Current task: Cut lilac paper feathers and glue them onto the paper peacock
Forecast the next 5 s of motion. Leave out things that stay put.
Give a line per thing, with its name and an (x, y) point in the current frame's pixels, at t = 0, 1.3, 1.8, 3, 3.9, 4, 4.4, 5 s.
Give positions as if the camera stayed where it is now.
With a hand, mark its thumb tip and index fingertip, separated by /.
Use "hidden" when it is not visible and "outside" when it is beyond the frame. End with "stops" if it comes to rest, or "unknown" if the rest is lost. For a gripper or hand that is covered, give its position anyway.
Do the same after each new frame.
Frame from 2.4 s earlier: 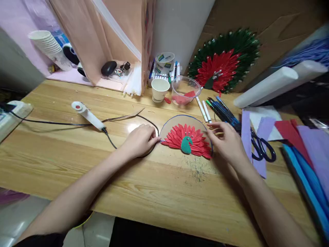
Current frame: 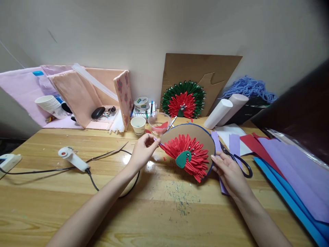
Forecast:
left hand: (161, 140)/(158, 142) (160, 145)/(158, 148) (161, 142)/(161, 145) (156, 137)/(156, 135) (160, 146)/(160, 140) (160, 147)/(162, 142) (158, 150)/(164, 148) (159, 146)/(162, 142)

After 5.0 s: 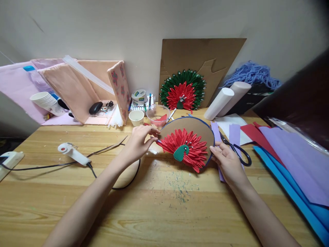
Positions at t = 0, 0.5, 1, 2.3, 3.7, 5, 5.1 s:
red paper peacock on semicircular cardboard: (186, 143) (184, 144) (184, 145) (184, 143) (175, 149) stops
wide folded lilac paper strip: (217, 139) (217, 139) (217, 139) (217, 139) (217, 139) (201, 152) (199, 158)
left hand: (157, 138)/(160, 134) (155, 133)/(155, 131) (156, 136)/(158, 134) (158, 136)/(155, 130) (160, 141)/(155, 144) (218, 140)/(208, 136) (219, 153)/(210, 147)
right hand: (209, 146)/(208, 143) (206, 148)/(206, 145) (204, 149)/(203, 146) (207, 147)/(208, 145) (203, 149)/(202, 152) (218, 143)/(214, 143) (229, 140)/(221, 135)

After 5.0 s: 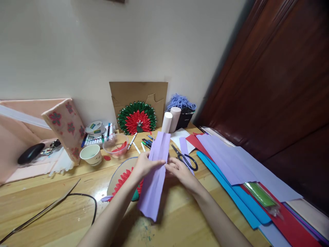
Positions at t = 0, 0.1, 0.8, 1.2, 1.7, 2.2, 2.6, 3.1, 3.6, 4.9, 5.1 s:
wide folded lilac paper strip: (154, 176) (153, 183) (161, 140) (156, 139) (140, 130) (123, 128) (123, 127) (133, 129) (132, 130) (140, 132) (145, 130)
black-handled scissors: (184, 158) (184, 158) (184, 158) (184, 158) (180, 157) (174, 165) (161, 182) (163, 178) stops
left hand: (165, 160)/(160, 157) (168, 172)/(163, 167) (161, 152)/(159, 156) (172, 148)/(169, 149) (156, 142)/(153, 141) (141, 137)/(139, 138) (142, 138)/(140, 138) (149, 142)/(147, 143) (148, 142)/(146, 142) (146, 141)/(144, 140) (149, 142)/(147, 141)
right hand: (165, 164)/(165, 163) (171, 159)/(168, 154) (180, 152)/(179, 152) (175, 155)/(174, 158) (184, 166)/(186, 163) (170, 167)/(169, 162) (173, 179)/(155, 188) (175, 173)/(157, 183) (174, 178)/(159, 184) (164, 182)/(160, 185) (169, 180)/(158, 186)

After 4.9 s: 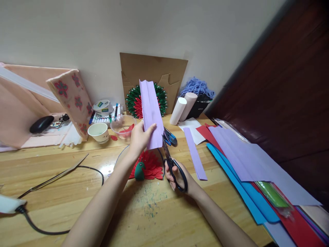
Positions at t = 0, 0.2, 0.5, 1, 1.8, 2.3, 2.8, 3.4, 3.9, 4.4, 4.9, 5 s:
wide folded lilac paper strip: (151, 114) (157, 112) (162, 113) (161, 113) (168, 118) (174, 135) (174, 152) (181, 144) (177, 144) (178, 144) (182, 146) (182, 147)
black-handled scissors: (172, 165) (172, 166) (173, 165) (174, 164) (172, 166) (172, 176) (173, 178) (181, 162) (181, 163) (181, 162) (183, 163) (183, 163)
left hand: (156, 124)/(154, 124) (159, 125)/(157, 125) (164, 127)/(161, 126) (162, 126)/(160, 129) (164, 132)/(158, 137) (162, 142)/(151, 147) (165, 137)/(161, 138) (169, 126)/(166, 136) (167, 128)/(164, 138) (171, 130)/(167, 141) stops
right hand: (174, 168)/(166, 170) (180, 167)/(165, 170) (181, 165)/(166, 168) (177, 168)/(168, 168) (184, 168)/(167, 173) (189, 179)/(174, 186) (188, 181)/(176, 187) (189, 167)/(175, 170) (191, 169)/(174, 171) (190, 168)/(175, 169) (195, 169)/(175, 169) (192, 168)/(175, 169)

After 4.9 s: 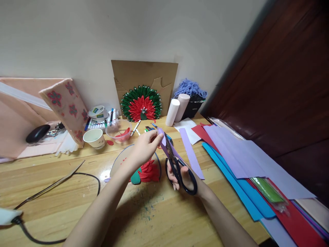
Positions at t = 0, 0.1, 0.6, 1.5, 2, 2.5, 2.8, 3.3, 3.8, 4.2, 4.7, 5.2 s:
wide folded lilac paper strip: (172, 148) (173, 148) (176, 148) (180, 143) (182, 146) (180, 165) stops
black-handled scissors: (174, 165) (175, 165) (176, 164) (180, 159) (182, 159) (185, 151) (186, 149) (183, 145) stops
small lilac paper feather piece: hidden hidden hidden hidden hidden (167, 128) (168, 135) (170, 153) (174, 151) (174, 152) (173, 154) (173, 151)
left hand: (164, 133)/(160, 144) (164, 133)/(160, 144) (166, 134)/(162, 144) (170, 129)/(165, 139) (173, 131)/(168, 141) (169, 129)/(168, 137) (171, 136)/(168, 145) (175, 158)/(169, 161) (177, 153)/(176, 151) (174, 152)/(176, 152) (173, 156)/(174, 154) (174, 153)/(176, 150)
right hand: (185, 170)/(169, 171) (183, 169)/(169, 170) (186, 170)/(171, 170) (190, 166)/(174, 165) (188, 165)/(174, 163) (177, 149)/(180, 154) (186, 150)/(190, 150) (174, 155)/(173, 154) (176, 153)/(176, 149) (177, 154)/(175, 153) (176, 157)/(174, 155) (174, 155)/(175, 154)

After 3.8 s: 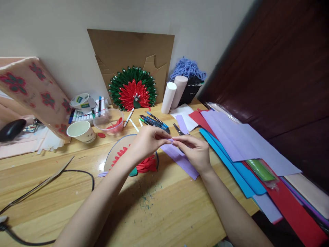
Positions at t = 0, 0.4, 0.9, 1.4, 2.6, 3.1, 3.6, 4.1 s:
left hand: (174, 142)/(173, 140) (172, 142)/(173, 142) (170, 146)/(171, 144) (171, 143)/(173, 139) (171, 140)/(175, 138) (171, 138)/(172, 139) (174, 143)/(177, 144) (168, 138)/(170, 139)
right hand: (174, 142)/(173, 139) (174, 143)/(172, 142) (174, 147)/(172, 145) (172, 145)/(173, 143) (178, 139)/(177, 137) (177, 140)/(176, 137) (179, 143)/(178, 142) (185, 138)/(185, 133)

